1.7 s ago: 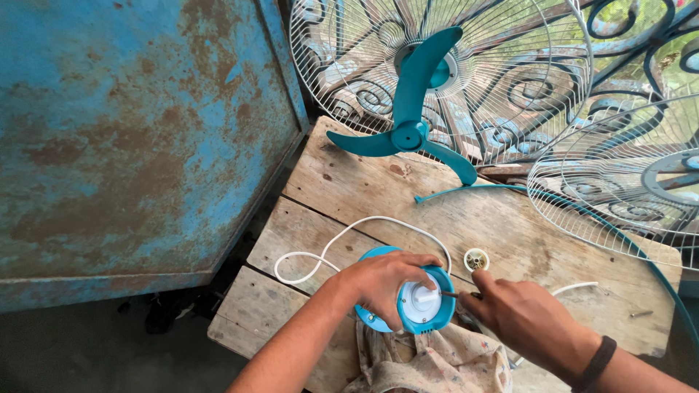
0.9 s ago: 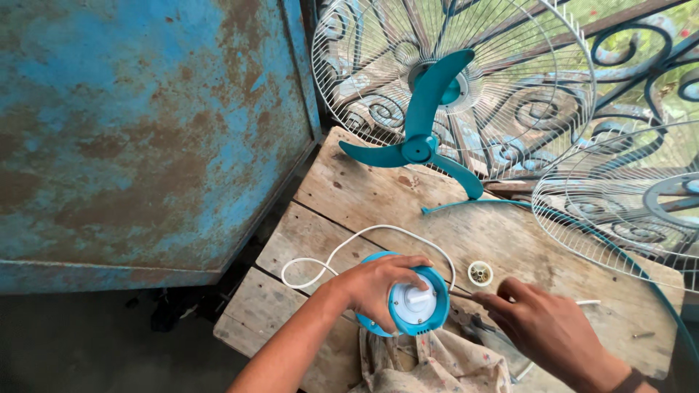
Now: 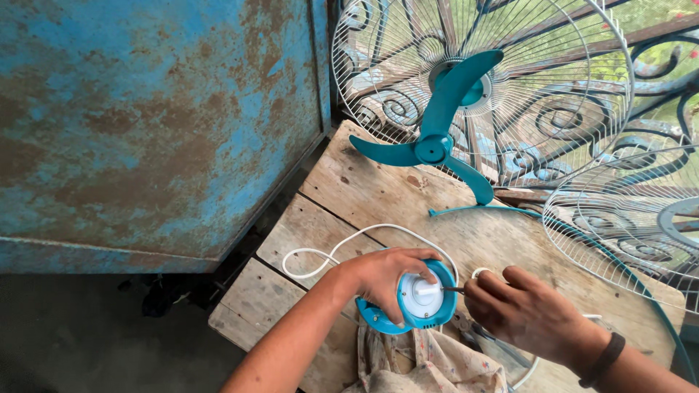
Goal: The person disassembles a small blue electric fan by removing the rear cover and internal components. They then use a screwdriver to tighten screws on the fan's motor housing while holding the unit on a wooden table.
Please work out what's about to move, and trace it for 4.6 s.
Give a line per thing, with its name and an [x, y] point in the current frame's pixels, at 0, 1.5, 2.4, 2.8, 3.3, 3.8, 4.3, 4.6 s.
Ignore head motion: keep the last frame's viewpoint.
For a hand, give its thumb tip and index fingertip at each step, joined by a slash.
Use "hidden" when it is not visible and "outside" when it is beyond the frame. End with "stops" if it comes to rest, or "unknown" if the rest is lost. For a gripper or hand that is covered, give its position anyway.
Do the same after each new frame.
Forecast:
black-handled screwdriver: [461, 290] [470, 294] [459, 286] [459, 286] [476, 330] [485, 301] [466, 299] [463, 297]
right hand: [492, 315]/[475, 294] [503, 310]/[476, 287] [494, 307]/[468, 286] [492, 308]/[471, 284] [489, 307]/[474, 310] [505, 320]/[479, 294] [485, 319]/[469, 294] [484, 315]/[464, 292]

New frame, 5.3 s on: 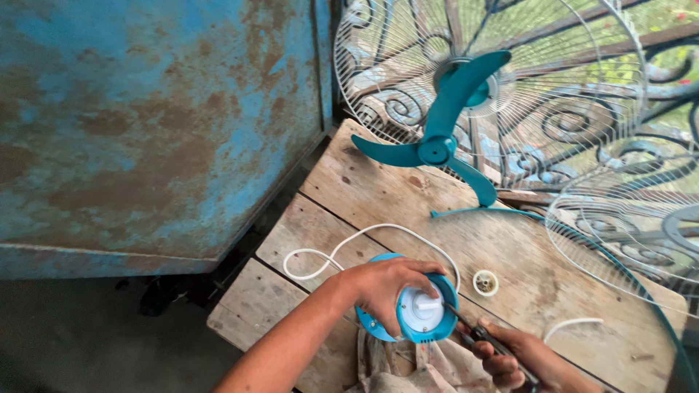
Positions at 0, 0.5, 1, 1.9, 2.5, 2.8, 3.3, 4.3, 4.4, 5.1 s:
black-handled screwdriver: [485, 338] [473, 304] [468, 301] [484, 335] [471, 293] [469, 296] [463, 294] [473, 299] [468, 303] [465, 302]
right hand: [490, 315]/[481, 325] [505, 325]/[478, 302] [495, 315]/[466, 299] [484, 313]/[471, 314] [496, 310]/[466, 287] [496, 312]/[462, 286] [486, 317]/[465, 288] [500, 324]/[483, 298] [495, 323]/[470, 297] [486, 322]/[462, 297]

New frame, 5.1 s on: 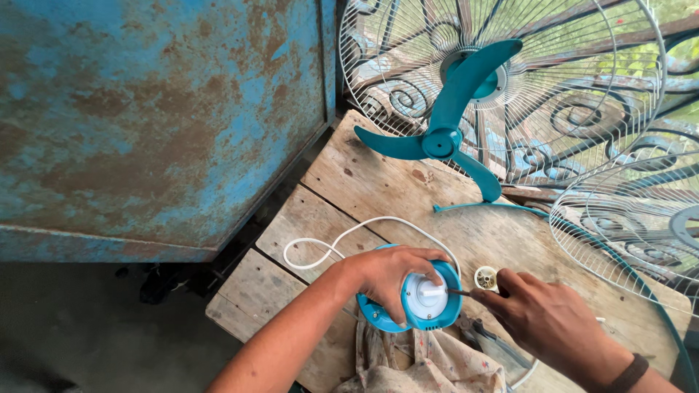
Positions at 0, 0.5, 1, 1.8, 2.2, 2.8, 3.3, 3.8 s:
blue fan motor housing with base and cord: [421, 295] [422, 294] [421, 296] [423, 297] [421, 294] [421, 309] [418, 304] [419, 293]
black-handled screwdriver: [470, 294] [476, 293] [466, 305] [483, 297] [468, 295] [491, 338] [497, 315] [476, 292]
left hand: [396, 324]/[434, 287] [395, 323]/[435, 287] [395, 322]/[434, 288] [395, 324]/[435, 288] [394, 322]/[435, 287] [397, 339]/[437, 306] [393, 332]/[432, 298] [397, 326]/[441, 285]
right hand: [491, 313]/[467, 288] [502, 314]/[467, 285] [480, 314]/[475, 314] [503, 318]/[472, 293] [490, 315]/[469, 294] [479, 324]/[467, 330] [491, 326]/[484, 307] [497, 314]/[466, 289]

